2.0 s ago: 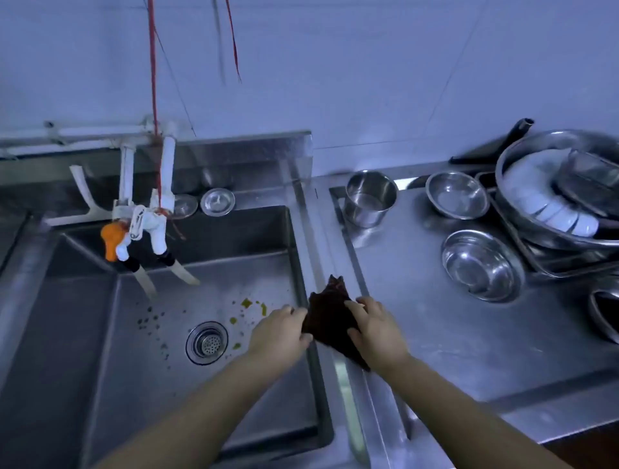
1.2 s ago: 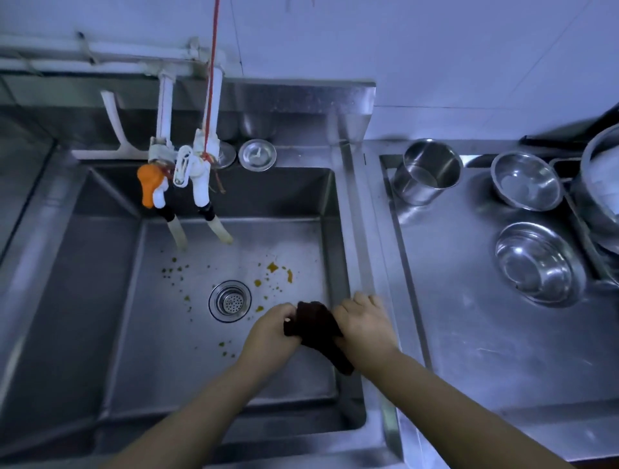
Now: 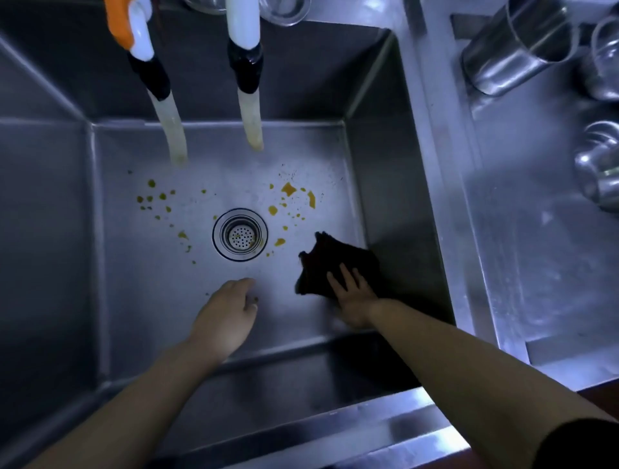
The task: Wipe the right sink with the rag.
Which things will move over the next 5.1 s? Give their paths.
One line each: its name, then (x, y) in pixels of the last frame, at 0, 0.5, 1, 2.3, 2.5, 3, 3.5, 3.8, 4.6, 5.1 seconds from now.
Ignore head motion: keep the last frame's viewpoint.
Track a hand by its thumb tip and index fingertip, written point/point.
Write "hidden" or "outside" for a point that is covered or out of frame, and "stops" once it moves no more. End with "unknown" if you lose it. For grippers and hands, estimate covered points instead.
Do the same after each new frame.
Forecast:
dark brown rag: (334, 268) (340, 303) (342, 240) (321, 147) (301, 156) (291, 260) (261, 152) (264, 183) (281, 199) (217, 158)
left hand: (251, 298)/(252, 274) (232, 305)/(232, 272) (219, 300)/(196, 250) (208, 297)/(194, 251) (209, 301)/(194, 252) (211, 303)/(195, 251) (209, 302)/(194, 251) (206, 304)/(193, 253) (202, 291)/(192, 250) (202, 287)/(189, 250)
right hand: (335, 307)/(330, 273) (315, 304)/(356, 300) (302, 240)/(342, 230) (298, 150)/(320, 125) (277, 170)/(287, 138) (268, 291)/(280, 249) (243, 177)/(246, 139) (253, 219)/(243, 179) (256, 225)/(268, 190) (198, 183)/(207, 147)

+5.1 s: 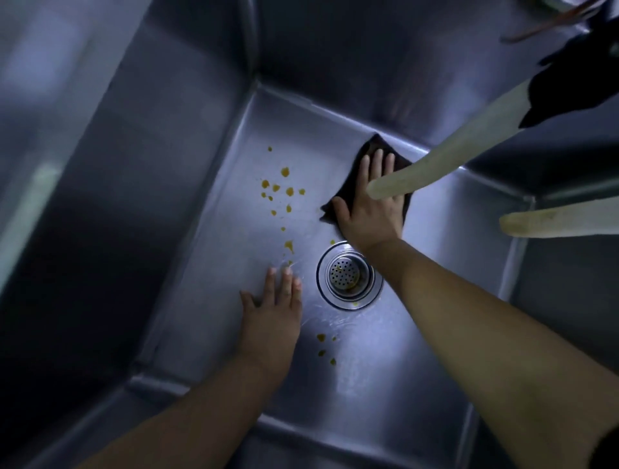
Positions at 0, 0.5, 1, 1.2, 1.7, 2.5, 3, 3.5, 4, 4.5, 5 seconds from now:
dark brown rag: (372, 181) (286, 189) (468, 214) (459, 214) (263, 124) (365, 183) (262, 332) (266, 164) (198, 300) (245, 360) (316, 364)
left hand: (285, 321)/(292, 271) (281, 326)/(290, 273) (284, 321)/(292, 272) (284, 306)/(292, 271) (286, 304)/(291, 270) (127, 354)/(142, 329) (87, 349)/(72, 346) (74, 343)/(75, 354) (96, 354)/(64, 365) (75, 362)/(47, 370) (78, 354)/(51, 367)
right hand: (337, 199)/(366, 163) (258, 217)/(263, 168) (445, 209)/(474, 185) (443, 174)/(461, 190) (227, 144)/(247, 99) (324, 189)/(362, 157) (237, 382)/(229, 321) (231, 192)/(240, 140) (153, 331)/(178, 273) (233, 406)/(213, 359) (303, 413)/(281, 358)

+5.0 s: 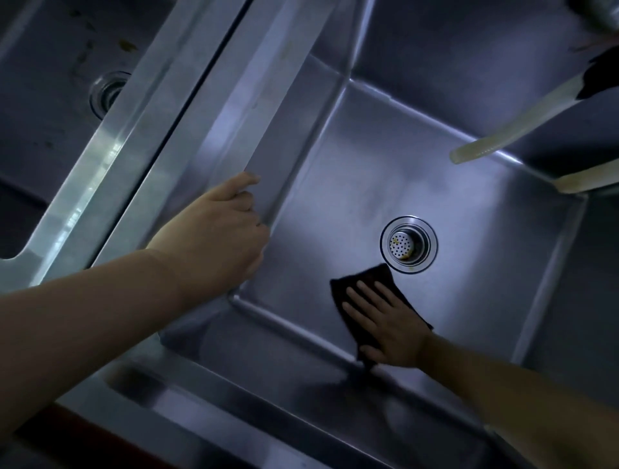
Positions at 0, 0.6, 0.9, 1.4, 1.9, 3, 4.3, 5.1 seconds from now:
dark brown rag: (375, 309) (377, 214) (405, 286) (410, 257) (423, 266) (417, 259) (417, 303) (340, 337)
left hand: (251, 242)/(238, 245) (247, 246)/(238, 245) (242, 244)/(235, 248) (346, 278)/(349, 263) (369, 268)/(395, 234) (368, 280)/(396, 235) (266, 276)/(277, 252) (232, 265)/(226, 275)
right hand: (361, 346)/(346, 301) (343, 229)/(367, 196) (377, 305)/(388, 266) (386, 251)/(395, 250) (398, 277)/(400, 253) (396, 261)/(393, 245) (383, 329)/(398, 283) (344, 351)/(317, 334)

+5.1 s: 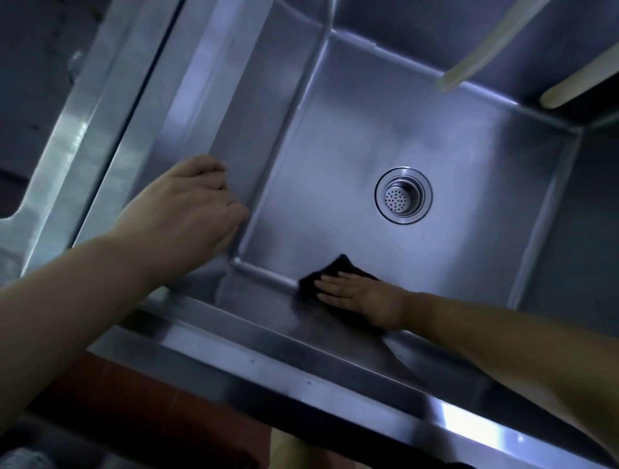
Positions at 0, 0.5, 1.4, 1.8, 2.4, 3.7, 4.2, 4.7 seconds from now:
dark brown rag: (341, 288) (427, 351) (426, 374) (518, 399) (391, 335) (534, 361) (531, 275) (528, 211)
left hand: (226, 209)/(221, 222) (229, 213)/(216, 229) (222, 218)/(210, 221) (222, 256)/(250, 230) (321, 257)/(340, 239) (359, 255)/(364, 244) (352, 240)/(365, 214) (345, 240)/(365, 209)
right hand: (346, 301)/(319, 287) (401, 357)/(400, 357) (402, 359)/(372, 338) (469, 378)/(471, 367) (372, 327)/(360, 317) (524, 373)/(507, 352) (519, 285)/(526, 248) (486, 209)/(530, 189)

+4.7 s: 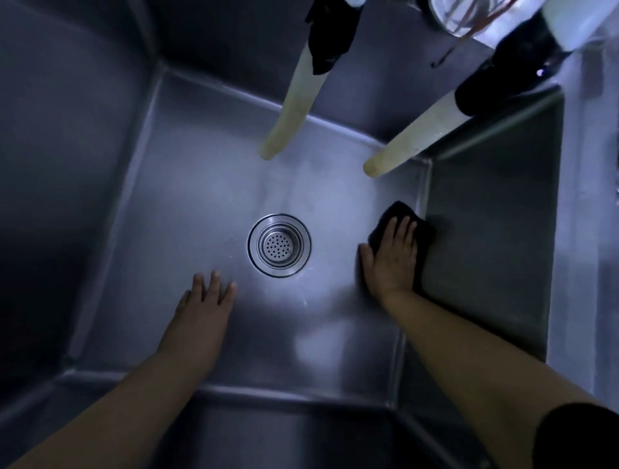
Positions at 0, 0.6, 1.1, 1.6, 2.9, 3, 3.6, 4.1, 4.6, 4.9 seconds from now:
dark brown rag: (399, 244) (289, 159) (247, 169) (314, 149) (322, 293) (291, 304) (258, 167) (336, 272) (203, 297) (186, 180)
left hand: (212, 315)/(233, 271) (215, 309)/(230, 269) (212, 311)/(229, 269) (219, 309)/(230, 268) (179, 302)/(179, 287) (157, 297)/(159, 288) (140, 287)/(148, 267) (106, 275)/(117, 252) outside outside/(31, 249)
right hand: (363, 245)/(397, 221) (251, 163)/(285, 138) (220, 200)/(225, 158) (283, 154)/(315, 131) (294, 324)/(298, 280) (263, 344)/(260, 295) (225, 190)/(233, 150) (300, 290)/(316, 251) (170, 340)/(169, 284) (119, 208)/(165, 152)

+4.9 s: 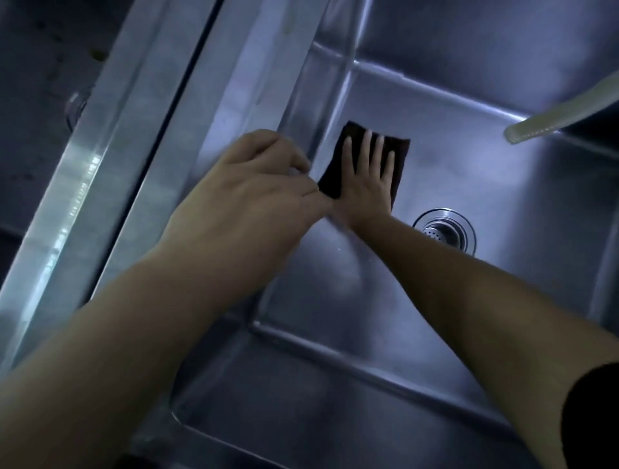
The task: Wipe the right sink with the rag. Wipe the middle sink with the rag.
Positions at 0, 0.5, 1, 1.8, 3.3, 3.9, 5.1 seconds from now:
dark brown rag: (368, 169) (324, 233) (431, 336) (574, 200) (455, 312) hidden hidden
left hand: (292, 209)/(316, 211) (295, 212)/(304, 215) (319, 266)/(331, 263) (394, 268)/(399, 258) (412, 421)/(404, 364) unknown
right hand: (311, 191)/(350, 143) (274, 266)/(296, 209) (408, 380)/(395, 327) (516, 193)/(573, 170) (476, 320)/(440, 312) unknown

